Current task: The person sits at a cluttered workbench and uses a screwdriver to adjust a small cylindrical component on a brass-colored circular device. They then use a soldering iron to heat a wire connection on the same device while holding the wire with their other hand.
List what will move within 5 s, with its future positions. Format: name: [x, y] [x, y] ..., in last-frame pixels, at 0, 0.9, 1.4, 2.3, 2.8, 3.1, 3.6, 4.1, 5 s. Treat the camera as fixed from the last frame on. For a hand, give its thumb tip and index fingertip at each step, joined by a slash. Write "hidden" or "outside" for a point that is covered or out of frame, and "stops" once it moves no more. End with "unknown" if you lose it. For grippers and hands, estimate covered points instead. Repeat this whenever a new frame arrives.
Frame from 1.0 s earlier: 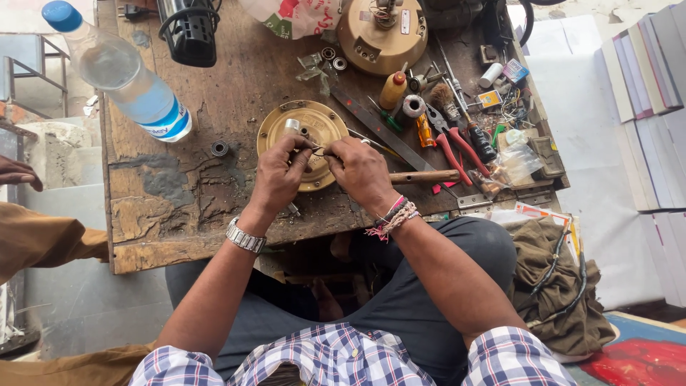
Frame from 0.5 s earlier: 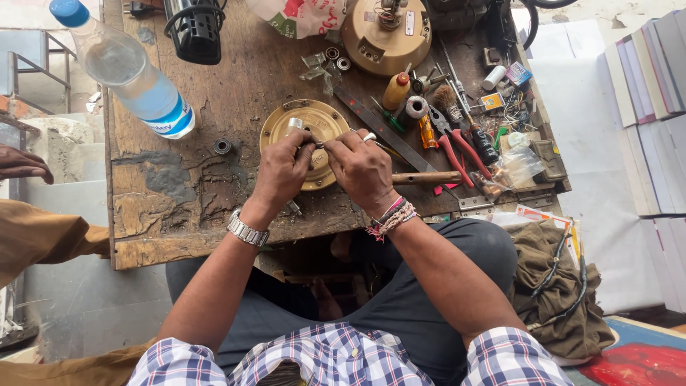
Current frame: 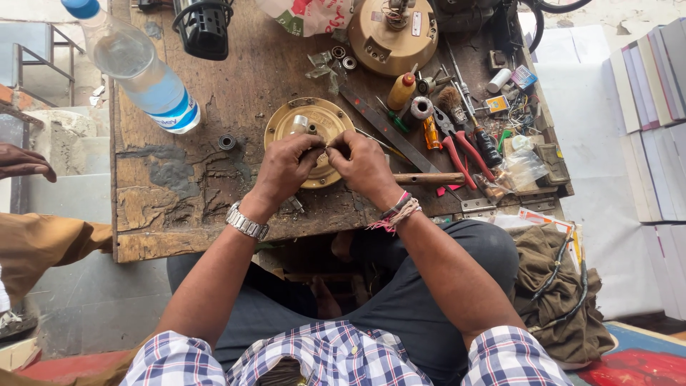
left hand: [325, 150]/[327, 140] [319, 148]/[322, 137] [314, 149]/[318, 140] [321, 142]/[325, 136] [305, 180]/[314, 167] [316, 159]/[316, 144] [326, 156]/[324, 145] [327, 151]/[325, 141] [316, 145]/[310, 147]
right hand: [323, 147]/[329, 145] [324, 139]/[327, 139] [316, 141]/[321, 153] [328, 149]/[329, 134] [330, 153]/[332, 132] [324, 150]/[327, 145] [330, 151]/[333, 153] [326, 149]/[332, 152] [349, 152]/[363, 148]

